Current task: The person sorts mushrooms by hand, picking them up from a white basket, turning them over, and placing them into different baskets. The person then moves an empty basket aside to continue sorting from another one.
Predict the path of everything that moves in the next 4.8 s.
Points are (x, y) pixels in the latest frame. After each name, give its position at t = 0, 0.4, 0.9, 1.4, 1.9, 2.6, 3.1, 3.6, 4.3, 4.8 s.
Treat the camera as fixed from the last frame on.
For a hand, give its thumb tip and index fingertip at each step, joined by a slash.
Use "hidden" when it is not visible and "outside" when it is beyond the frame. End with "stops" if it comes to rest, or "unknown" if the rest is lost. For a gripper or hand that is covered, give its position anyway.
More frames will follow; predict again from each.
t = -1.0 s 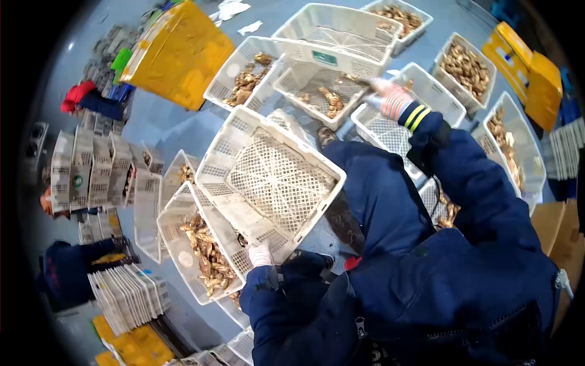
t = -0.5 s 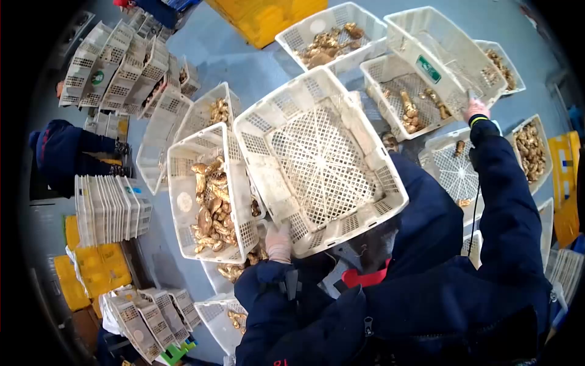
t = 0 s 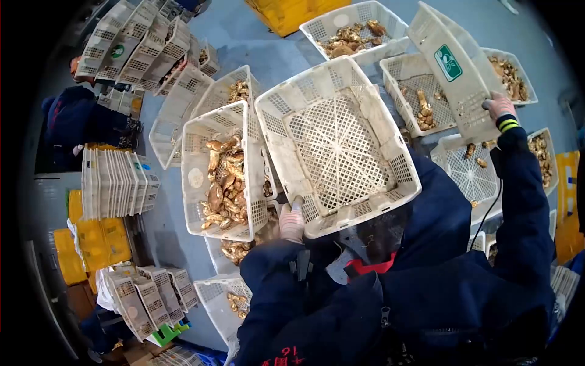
empty white plastic basket: (336, 149) (338, 158) (323, 188) (336, 176) hidden hidden hidden hidden hidden hidden
white plastic basket with green label: (454, 73) (418, 83) (352, 148) (331, 153) (328, 166) (305, 151) (299, 151) (309, 152) (413, 183) (412, 172)
pair of brown mushrooms: hidden hidden (370, 225) (357, 155) (364, 157) (323, 113) (315, 110) (347, 151) (387, 212) (407, 192)
left hand: (299, 196)/(294, 202) (297, 196)/(296, 201) (292, 194)/(296, 187) (307, 208)/(295, 190) (270, 208)/(264, 193) (279, 199)/(268, 185) (277, 199)/(268, 185) (277, 198)/(271, 184) (364, 222)/(389, 213) (397, 209)/(391, 182)
right hand: (486, 103)/(488, 98) (484, 141)/(483, 128) (346, 215)/(349, 210) (425, 135)/(444, 101) (406, 172)/(417, 168) (348, 127)/(355, 112) (350, 129)/(346, 108) (335, 133)/(330, 118) (382, 265)/(379, 244) (408, 234)/(427, 188)

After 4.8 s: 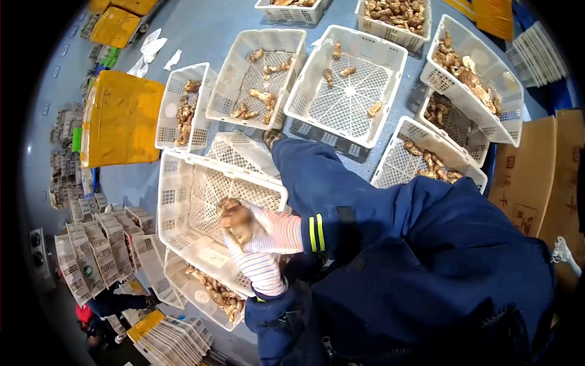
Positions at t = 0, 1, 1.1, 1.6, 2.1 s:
white plastic basket with green label: (219, 209) (222, 210) (222, 210) (218, 213) (215, 227)
pair of brown mushrooms: (235, 219) (335, 102) (337, 109) (296, 118) (296, 118)
left hand: (242, 234)/(228, 220) (269, 244)/(265, 237) (268, 244)/(265, 238) (240, 251)/(231, 247) (239, 274)/(241, 270)
right hand: (246, 249)/(244, 200) (349, 104)/(351, 107) (348, 109)/(353, 110) (349, 96)/(354, 96) (233, 182)/(235, 157)

